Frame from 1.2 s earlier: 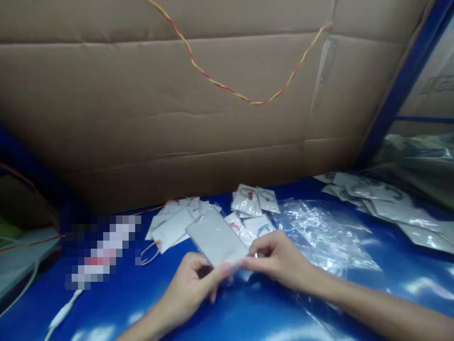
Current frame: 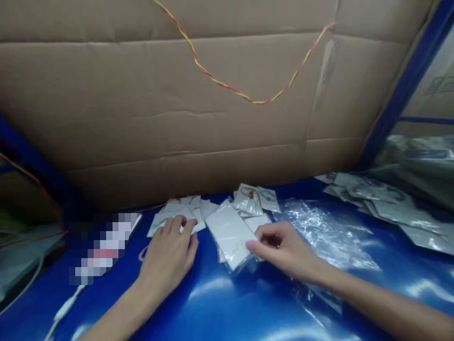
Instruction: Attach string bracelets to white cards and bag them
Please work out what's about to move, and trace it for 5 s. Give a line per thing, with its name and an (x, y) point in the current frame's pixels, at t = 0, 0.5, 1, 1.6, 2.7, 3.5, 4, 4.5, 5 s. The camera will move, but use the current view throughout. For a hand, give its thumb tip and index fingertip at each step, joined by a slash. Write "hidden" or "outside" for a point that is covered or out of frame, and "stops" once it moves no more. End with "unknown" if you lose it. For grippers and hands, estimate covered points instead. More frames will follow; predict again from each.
white card in clear plastic bag: (231, 236) (231, 237) (218, 248) (220, 254) (213, 238) (214, 240) stops
pink string bracelet with orange bead: (144, 254) hidden hidden hidden (246, 248) (246, 255) (246, 259) (246, 261) (238, 265)
left hand: (194, 233)/(195, 225) (158, 249)/(178, 233) (201, 250)/(212, 242) (227, 266)/(229, 248) (220, 241)/(221, 248) (224, 246)/(222, 261) (229, 249)/(226, 269) (236, 261)/(228, 263) (234, 260)/(225, 254)
right hand: (246, 245)/(261, 258) (245, 247)/(262, 260) (245, 263)/(262, 273) (241, 264)/(249, 276) (246, 238)/(242, 242) (243, 251)/(245, 253) (240, 249)/(237, 250) (239, 252)/(234, 248) (241, 272)/(227, 258)

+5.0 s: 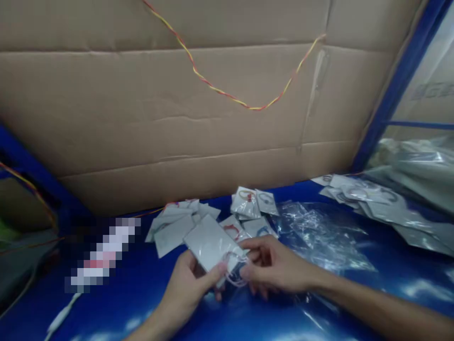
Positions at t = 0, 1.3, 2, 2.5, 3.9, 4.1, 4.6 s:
white card in clear plastic bag: (214, 247) (206, 241) (205, 242) (206, 242) stops
pink string bracelet with orange bead: (237, 269) (232, 252) (231, 251) (232, 256) (233, 262) (233, 261) (232, 259)
left hand: (233, 264)/(224, 258) (228, 255)/(219, 255) (229, 255)/(219, 252) (227, 255)/(217, 255) (232, 262)/(222, 261) stops
right hand: (240, 276)/(226, 263) (239, 256)/(242, 269) (240, 245)/(240, 248) (240, 259)/(236, 258) (239, 261)/(245, 275) (240, 256)/(246, 273) (240, 257)/(238, 272)

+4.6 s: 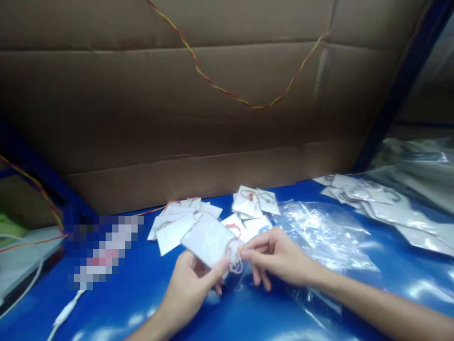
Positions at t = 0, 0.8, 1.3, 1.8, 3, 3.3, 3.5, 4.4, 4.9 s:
white card in clear plastic bag: (211, 242) (215, 244) (223, 246) (222, 241) (215, 237) stops
pink string bracelet with orange bead: (234, 257) (238, 261) (242, 265) (241, 259) (235, 250) (233, 249) (232, 250) (234, 250) (228, 247)
left hand: (236, 262)/(225, 262) (237, 266)/(228, 261) (239, 271)/(235, 258) (241, 270)/(234, 259) (235, 263)/(227, 256) (235, 263)/(225, 255) (234, 263)/(225, 256) (237, 266)/(228, 255) (235, 265)/(227, 259)
right hand: (242, 255)/(239, 270) (240, 265)/(238, 245) (242, 264)/(241, 257) (242, 269)/(235, 242) (244, 258)/(242, 235) (243, 254)/(244, 251) (245, 254)/(237, 247) (246, 253)/(246, 247) (243, 266)/(232, 253)

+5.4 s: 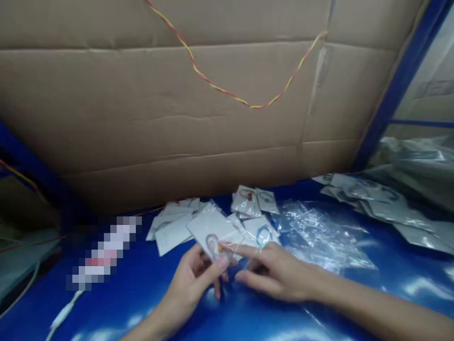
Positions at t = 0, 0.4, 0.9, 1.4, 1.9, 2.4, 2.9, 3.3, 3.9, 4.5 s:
white card in clear plastic bag: (216, 234) (217, 234) (216, 233) (218, 231) (216, 227) (228, 250) (232, 250) (230, 249) (234, 254) (231, 253)
pink string bracelet with orange bead: (215, 246) (220, 246) (220, 243) (218, 238) (217, 236) (238, 251) (242, 247) stops
left hand: (229, 259)/(226, 255) (228, 255)/(225, 252) (226, 254)/(223, 252) (225, 255)/(227, 247) (223, 249)/(227, 240) (206, 244)/(224, 244) (222, 252)/(217, 245) (220, 252)/(212, 250) (233, 271)/(231, 260) (234, 269)/(232, 252)
right hand: (242, 281)/(227, 255) (246, 264)/(231, 244) (246, 274)/(229, 252) (243, 278)/(227, 239) (243, 290)/(232, 248) (250, 242)/(252, 247) (246, 239)/(244, 231) (250, 232)/(249, 220) (253, 222)/(254, 206) (249, 231)/(242, 222)

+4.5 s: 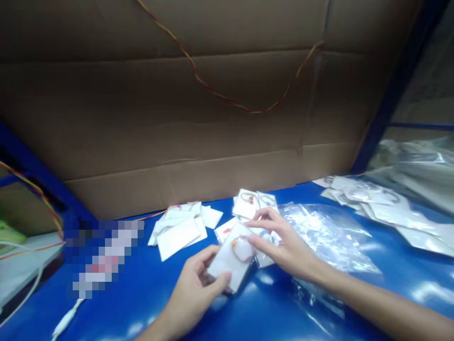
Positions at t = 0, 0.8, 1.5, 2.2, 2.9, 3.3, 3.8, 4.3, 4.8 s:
white card in clear plastic bag: (233, 258) (236, 259) (239, 260) (239, 305) (231, 280) (233, 273) (240, 275) stops
pink string bracelet with orange bead: (243, 249) (246, 256) (248, 257) (249, 292) (236, 265) (236, 261) stops
left hand: (237, 274)/(234, 257) (238, 274)/(235, 254) (236, 270)/(235, 256) (236, 265)/(240, 266) (222, 248)/(221, 252) (222, 247)/(221, 251) (227, 252)/(226, 260) (226, 252)/(219, 262) (228, 249)/(219, 262)

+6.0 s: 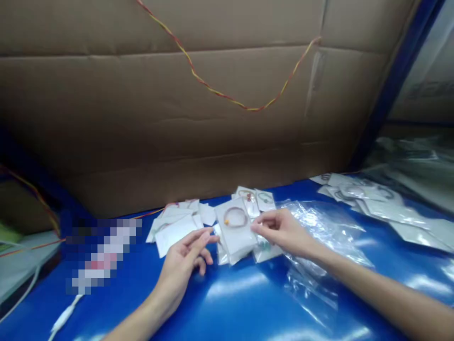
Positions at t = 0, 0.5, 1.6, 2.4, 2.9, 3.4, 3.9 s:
white card in clear plastic bag: (236, 226) (249, 217) (247, 221) stops
pink string bracelet with orange bead: (235, 218) (249, 210) stops
left hand: (212, 235)/(213, 234) (221, 255)/(221, 257) (228, 270)/(222, 225) (230, 280)/(226, 228) (234, 292)/(230, 229) (225, 276)/(234, 241) (223, 272)/(233, 244)
right hand: (250, 227)/(252, 234) (261, 213)/(265, 215) (247, 266)/(240, 212) (247, 270)/(239, 213) (249, 281)/(237, 212) (271, 208)/(265, 203) (287, 217)/(285, 207)

